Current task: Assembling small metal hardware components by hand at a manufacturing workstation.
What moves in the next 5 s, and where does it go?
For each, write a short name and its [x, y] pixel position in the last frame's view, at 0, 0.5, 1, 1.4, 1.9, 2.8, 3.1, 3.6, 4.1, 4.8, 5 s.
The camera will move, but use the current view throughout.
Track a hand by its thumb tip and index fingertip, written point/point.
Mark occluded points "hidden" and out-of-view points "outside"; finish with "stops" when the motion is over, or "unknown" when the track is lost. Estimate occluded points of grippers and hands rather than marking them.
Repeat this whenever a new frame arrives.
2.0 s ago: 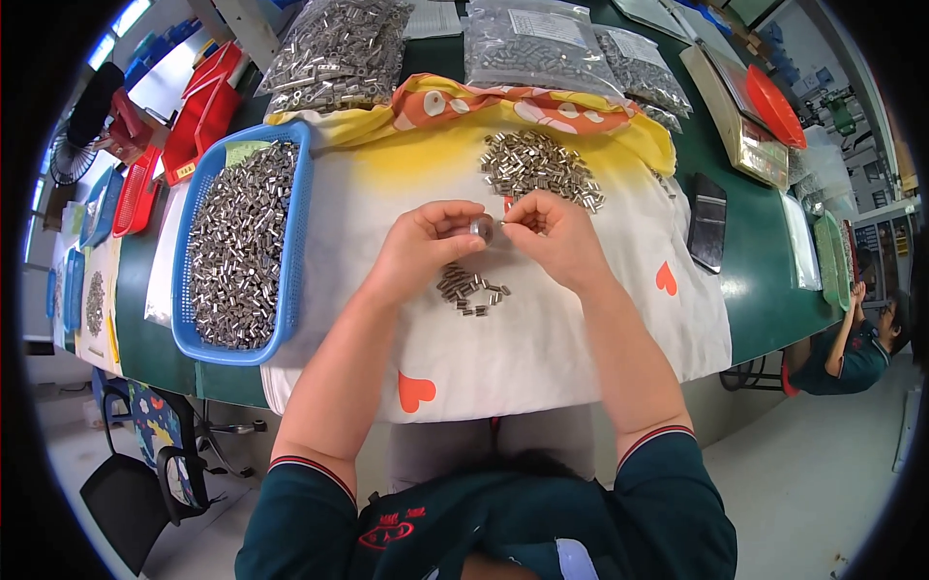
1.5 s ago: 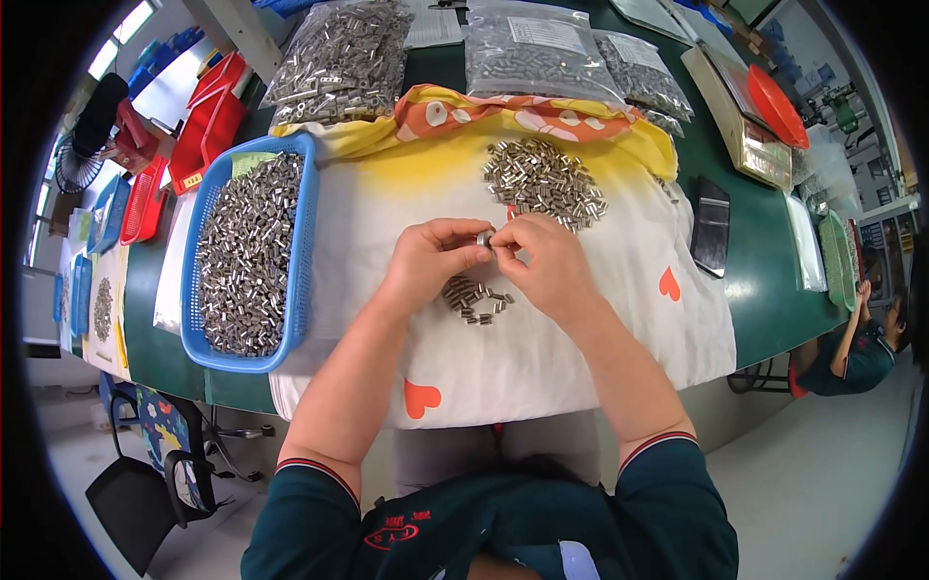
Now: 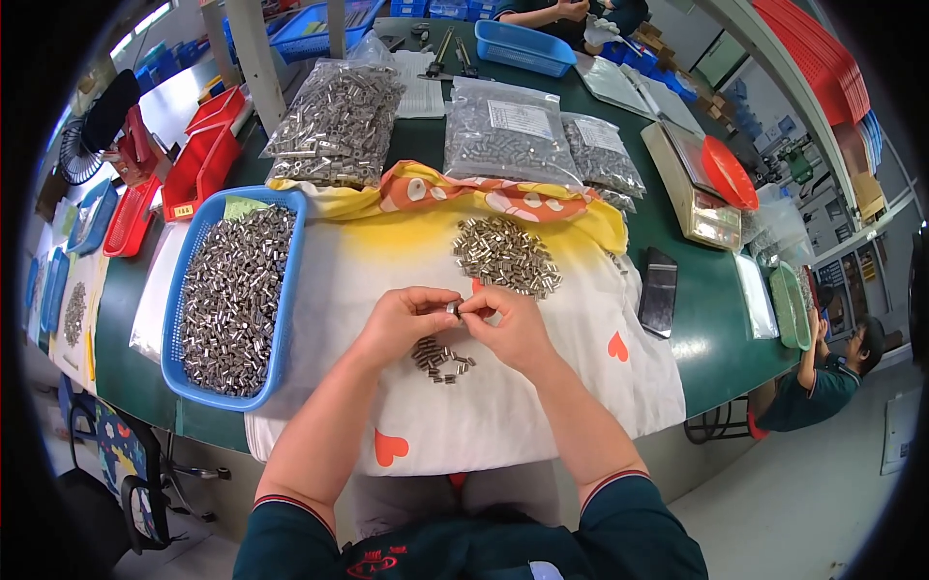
right hand: [466, 315]/[464, 309] [474, 315]/[472, 308] [490, 289]/[489, 282] [485, 298]/[481, 290] [471, 312]/[477, 307] [487, 295]/[488, 289] [481, 304]/[480, 297] [471, 310]/[467, 303] [477, 319]/[473, 313] [468, 319]/[472, 313] [469, 318]/[468, 313]

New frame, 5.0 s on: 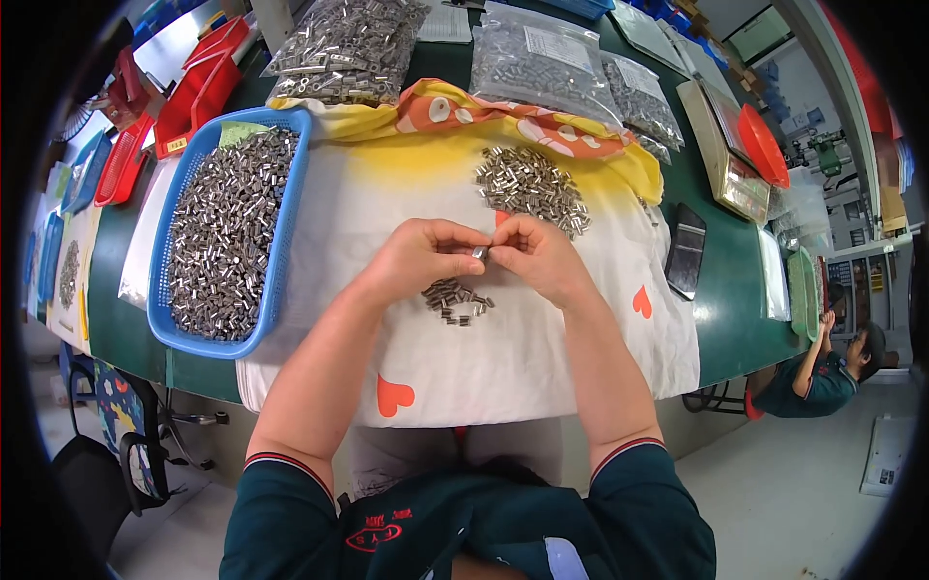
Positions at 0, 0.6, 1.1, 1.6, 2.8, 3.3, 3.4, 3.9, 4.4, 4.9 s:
round metal ring gauge: [479, 252] [471, 232] [478, 237] [477, 242] [478, 249] [470, 223] [481, 231] [480, 237] [474, 243] [481, 254]
small metal sleeve: hidden hidden hidden hidden hidden [499, 219] [491, 232] [486, 243] [481, 249] hidden
left hand: [474, 266]/[482, 243] [472, 242]/[477, 217] [477, 249]/[481, 225] [477, 254]/[479, 233] [478, 261]/[484, 242] [467, 230]/[473, 208] [473, 239]/[479, 218] [475, 247]/[481, 226] [471, 251]/[474, 231] [478, 268]/[484, 250]
right hand: [490, 255]/[490, 249] [515, 231]/[512, 223] [497, 245]/[494, 236] [493, 252]/[490, 243] [506, 213]/[508, 213] [505, 235]/[503, 230] [500, 234]/[498, 227] [493, 250]/[494, 242] [491, 256]/[491, 244] [481, 176]/[476, 170]

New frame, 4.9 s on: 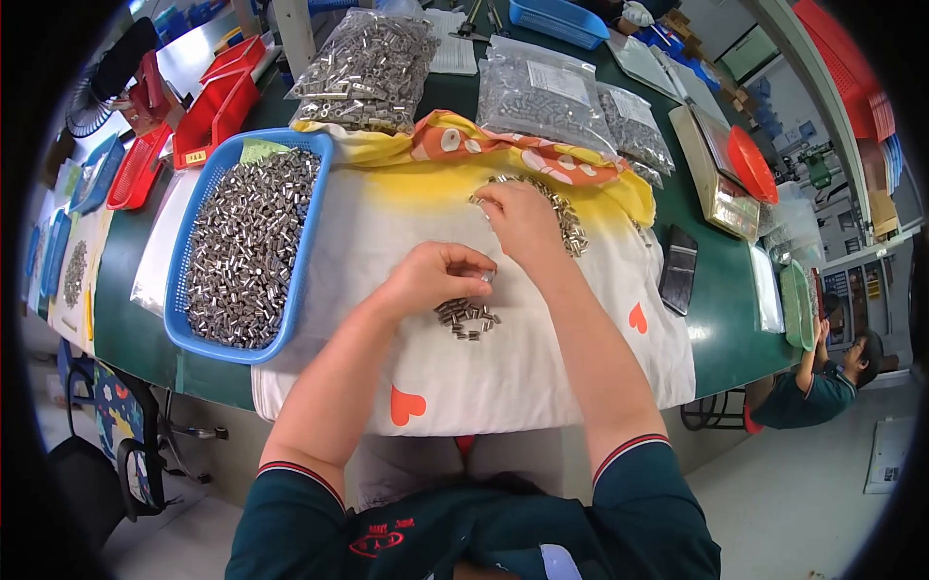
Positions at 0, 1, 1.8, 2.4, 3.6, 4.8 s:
round metal ring gauge: [488, 275] [478, 251] [477, 254] [485, 265] [486, 264] [486, 255]
left hand: [485, 288]/[490, 271] [476, 261]/[478, 241] [477, 262]/[477, 247] [484, 274]/[486, 258] [483, 272]/[487, 255] [481, 262]/[487, 246]
right hand: [488, 203]/[483, 197] [490, 261]/[488, 252] [493, 264]/[492, 257] [495, 230]/[501, 229] [501, 271]/[501, 260] [504, 259]/[500, 255]

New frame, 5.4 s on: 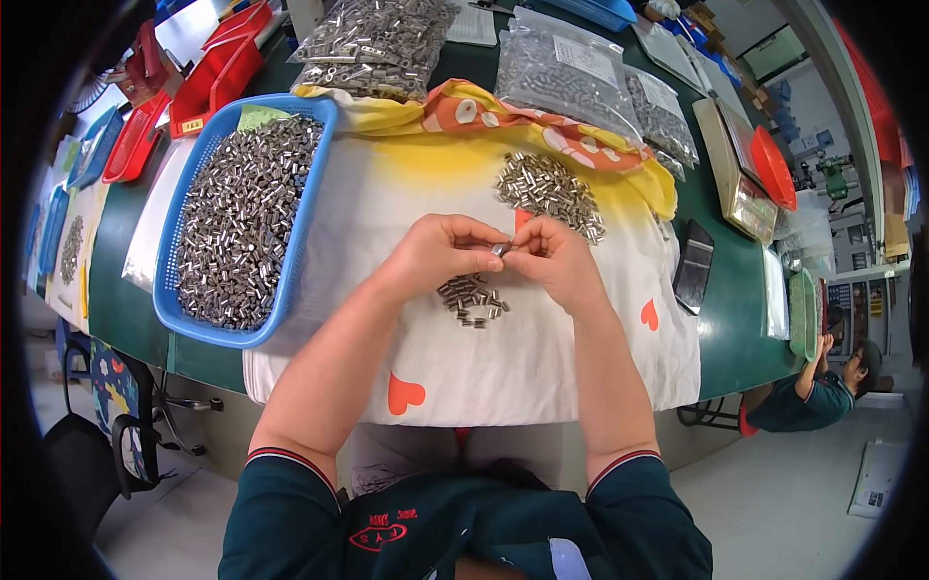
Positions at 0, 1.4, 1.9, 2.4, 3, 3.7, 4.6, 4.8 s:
round metal ring gauge: [499, 249] [496, 242] [492, 245] [482, 240] [477, 234] [489, 235] stops
left hand: [496, 260]/[502, 242] [493, 251]/[498, 235] [491, 255]/[494, 238] [479, 250]/[484, 229] [473, 243]/[480, 221] [485, 244]/[489, 224] stops
right hand: [509, 256]/[509, 246] [513, 254]/[511, 246] [537, 222]/[540, 219] [526, 225]/[527, 224] [496, 247]/[497, 237] [509, 248]/[510, 241] [529, 238]/[529, 234] [510, 251]/[508, 244]

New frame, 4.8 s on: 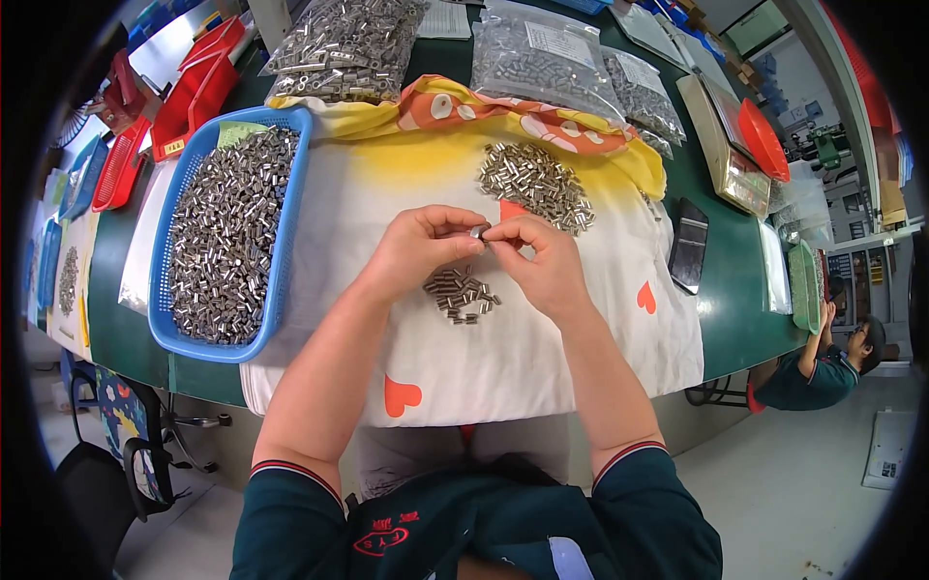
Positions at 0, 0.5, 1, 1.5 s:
right hand: [497, 244]/[495, 237] [495, 249]/[497, 243] [682, 223]/[715, 217] [664, 231]/[704, 226]

